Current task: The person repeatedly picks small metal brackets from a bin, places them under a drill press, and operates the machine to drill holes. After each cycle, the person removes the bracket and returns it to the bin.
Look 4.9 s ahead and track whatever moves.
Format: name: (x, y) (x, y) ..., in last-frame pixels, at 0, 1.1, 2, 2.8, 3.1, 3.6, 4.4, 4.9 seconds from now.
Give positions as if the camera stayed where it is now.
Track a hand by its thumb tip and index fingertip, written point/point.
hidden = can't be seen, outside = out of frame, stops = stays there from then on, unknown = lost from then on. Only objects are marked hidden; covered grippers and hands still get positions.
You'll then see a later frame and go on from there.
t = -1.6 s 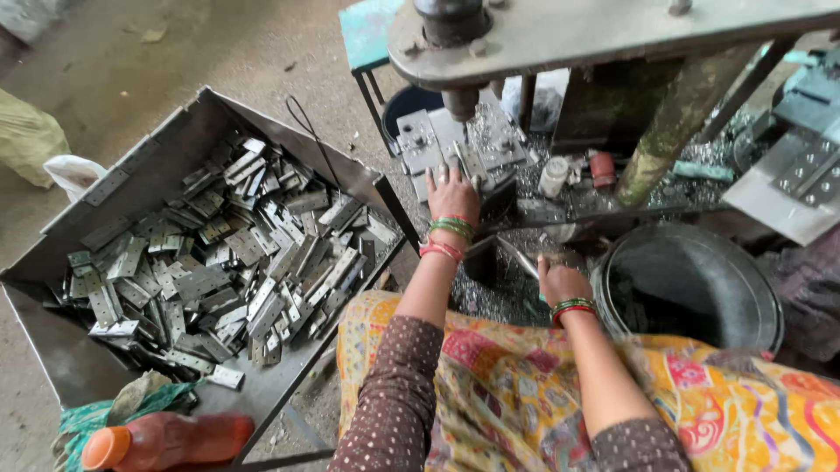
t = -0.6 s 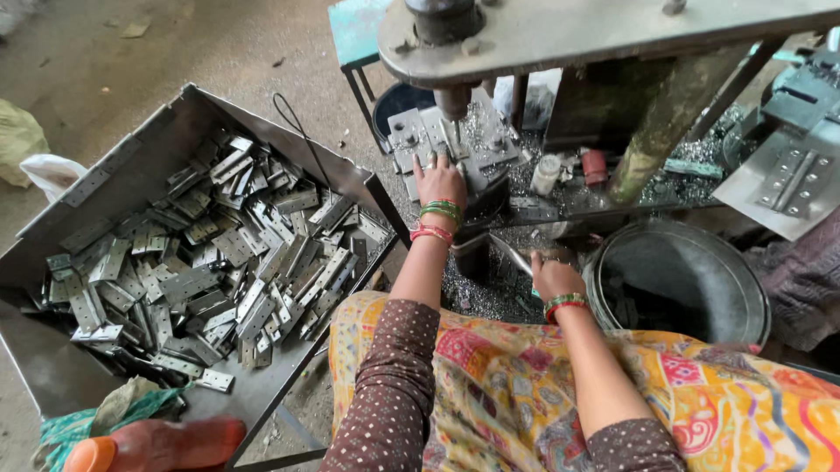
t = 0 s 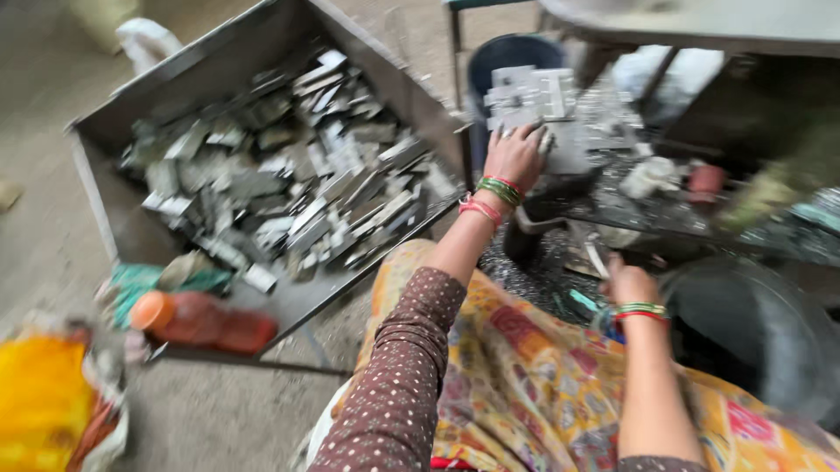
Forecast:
drill press lever handle: (595, 258) (598, 237) (588, 244) (586, 244) (587, 247) (588, 248) (588, 237) (587, 237)
steel hinge bracket: hidden (391, 177) (557, 140) (557, 109) (552, 106) (551, 95) (551, 152) (538, 140)
left hand: (541, 143)/(542, 128) (409, 199)/(399, 176) (569, 157)/(550, 153) (558, 146)/(550, 149) (555, 132)/(548, 139) (555, 127)/(548, 132) (567, 171)/(564, 162) (544, 159)/(519, 144)
right hand: (611, 249)/(607, 289) (617, 233)/(617, 278) (607, 243)/(613, 275) (608, 247)/(600, 288) (608, 246)/(603, 288) (609, 248)/(601, 289) (604, 235)/(607, 274) (606, 236)/(609, 269)

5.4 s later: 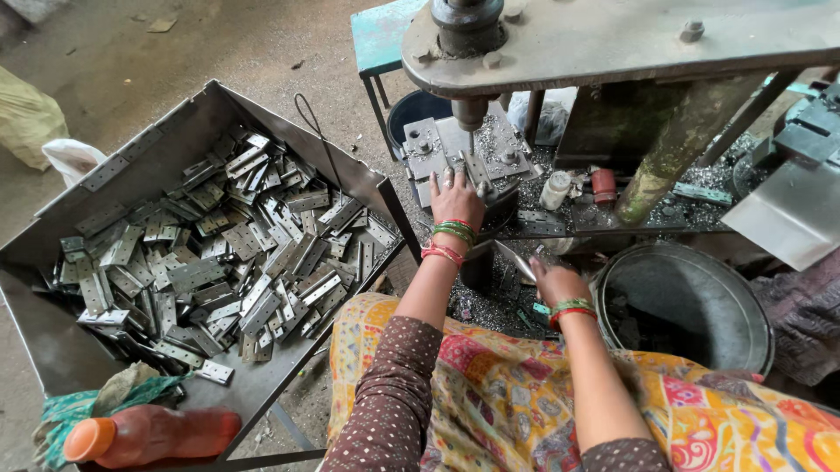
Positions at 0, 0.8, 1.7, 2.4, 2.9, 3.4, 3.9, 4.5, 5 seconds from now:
drill press lever handle: (521, 265) (521, 262) (520, 271) (517, 259) hidden hidden hidden (502, 246) (534, 252)
steel hinge bracket: (470, 170) (467, 169) (464, 160) (464, 150) hidden hidden hidden hidden (446, 124)
left hand: (481, 182)/(465, 175) (476, 190)/(470, 187) (469, 193)/(466, 189) (466, 185)/(466, 185) (574, 245)/(575, 241) (594, 265)/(596, 255) (568, 260)/(568, 246) (420, 233)/(407, 221) (285, 256)/(270, 252)
right hand: (533, 256)/(541, 295) (533, 253)/(540, 285) (538, 267)/(539, 304) (532, 259)/(542, 287) (536, 283)/(538, 288) unknown

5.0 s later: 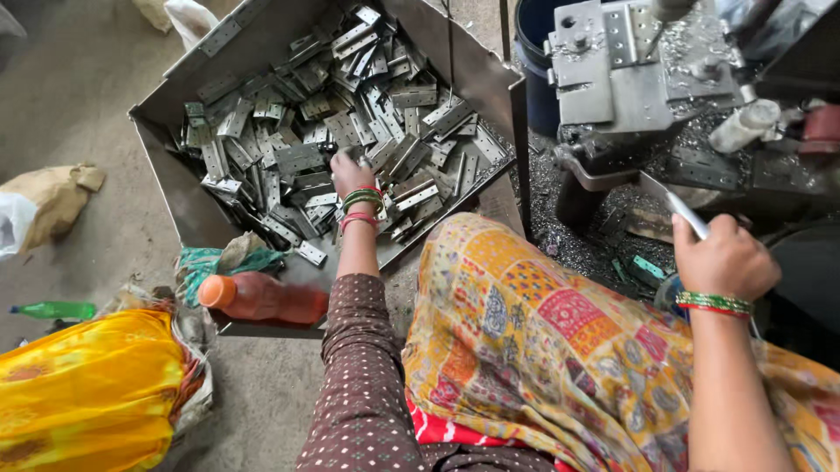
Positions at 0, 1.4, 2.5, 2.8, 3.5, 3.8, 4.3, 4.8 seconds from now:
drill press lever handle: (685, 214) (687, 224) (657, 230) (662, 224) (662, 227) (659, 232) (657, 236) (663, 235)
steel hinge bracket: (349, 155) (606, 82) (630, 85) (632, 51) (635, 58) (635, 28) (621, 33) (635, 11)
left hand: (365, 154)/(348, 148) (614, 102)/(588, 49) (635, 110)/(618, 98) (625, 85)/(617, 82) (628, 97)/(619, 95) (629, 76)/(616, 82) (609, 78)/(607, 84) (616, 71)/(616, 72)
right hand: (683, 227)/(715, 248) (678, 235)/(713, 254) (653, 250)/(679, 257) (657, 249)/(680, 248) (657, 246)/(684, 254) (654, 249)/(681, 262) (652, 254)/(679, 261) (656, 256)/(680, 263)

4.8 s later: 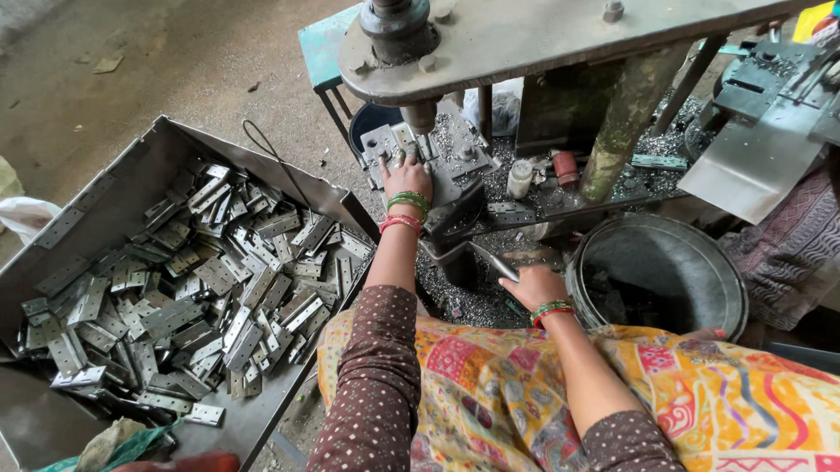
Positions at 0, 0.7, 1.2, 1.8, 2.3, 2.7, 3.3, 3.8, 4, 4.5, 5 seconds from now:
drill press lever handle: (499, 265) (492, 244) (489, 240) (485, 241) (485, 243) (489, 245) (496, 256) (497, 248) (496, 245) (497, 246) (504, 252)
steel hinge bracket: (415, 142) (441, 193) (402, 170) (416, 179) (430, 177) (433, 176) (430, 167) (425, 151) (422, 147) stops
left hand: (420, 175)/(423, 176) (444, 213)/(439, 206) (422, 194)/(414, 181) (425, 211)/(412, 197) (443, 198)/(433, 199) (442, 198)/(434, 193) (431, 187)/(430, 179) (433, 179)/(433, 179) (433, 178)/(430, 180) (435, 172)/(432, 175) (374, 221)/(371, 209)
right hand: (499, 280)/(520, 281) (499, 226)/(514, 235) (492, 236)/(509, 243) (493, 240)/(511, 248) (485, 246)/(515, 256) (488, 249)/(516, 259) (496, 269)/(524, 279) (497, 271)/(525, 277) (495, 265)/(522, 269) stops

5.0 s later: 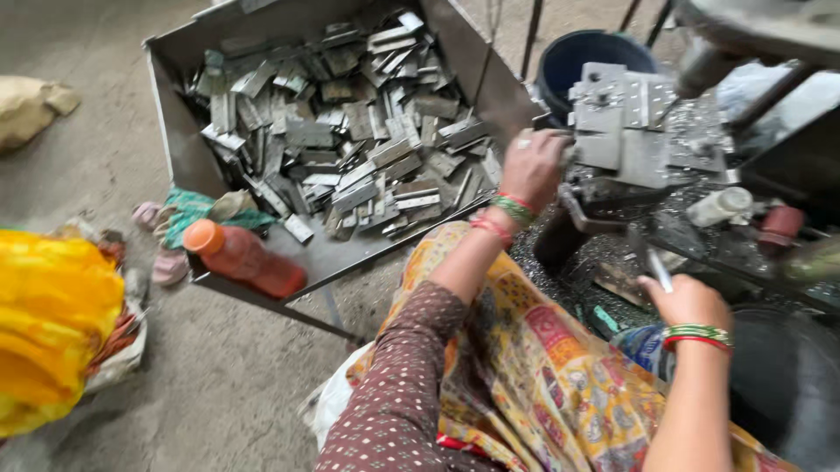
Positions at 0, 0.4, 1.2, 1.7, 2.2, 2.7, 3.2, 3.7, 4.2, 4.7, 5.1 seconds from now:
steel hinge bracket: hidden (420, 196) (618, 133) (635, 165) (652, 146) (650, 135) (645, 122) (647, 115) (653, 102) (639, 139) (633, 164)
left hand: (552, 159)/(558, 144) (424, 215)/(424, 194) (609, 151)/(622, 121) (639, 204)/(625, 168) (665, 166)/(644, 150) (655, 163)/(637, 161) (648, 149)/(633, 150) (641, 151)/(630, 153) (649, 140)/(638, 143) (640, 184)/(633, 174) (638, 186)/(642, 167)

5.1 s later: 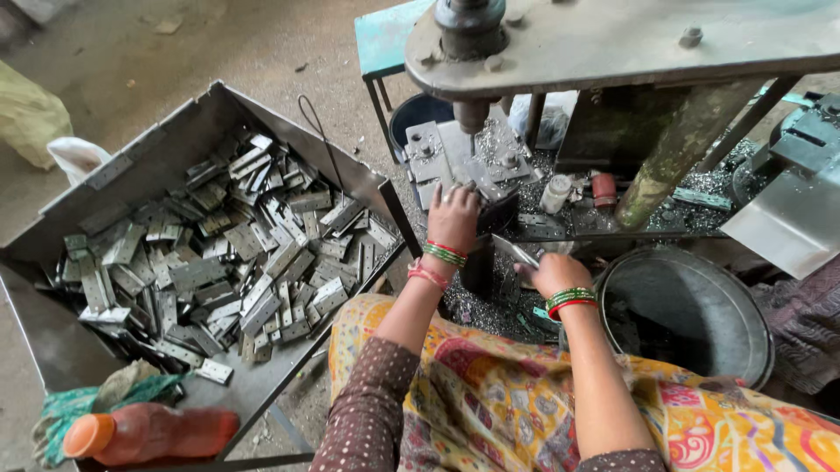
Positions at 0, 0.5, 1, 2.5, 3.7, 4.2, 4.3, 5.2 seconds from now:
drill press lever handle: (518, 253) (516, 253) (516, 254) (524, 255) (529, 256) (540, 256) (541, 257) (525, 255)
steel hinge bracket: (466, 186) (456, 171) (469, 174) (475, 141) (460, 140) stops
steel hinge bracket: hidden hidden hidden hidden hidden (268, 302) (275, 300) (404, 185)
left hand: (474, 202)/(469, 187) (458, 186)/(447, 168) (484, 195)/(467, 187) (465, 171)/(460, 170) (318, 325)/(290, 303) (291, 308)/(262, 295) (293, 314)/(267, 302) (405, 192)/(392, 173)
right hand: (516, 265)/(541, 273) (513, 267)/(539, 278) (513, 268)/(538, 276) (526, 277)/(539, 282) (525, 269)/(556, 275) (535, 269)/(567, 277) (536, 271)/(567, 278) (518, 270)/(546, 279)

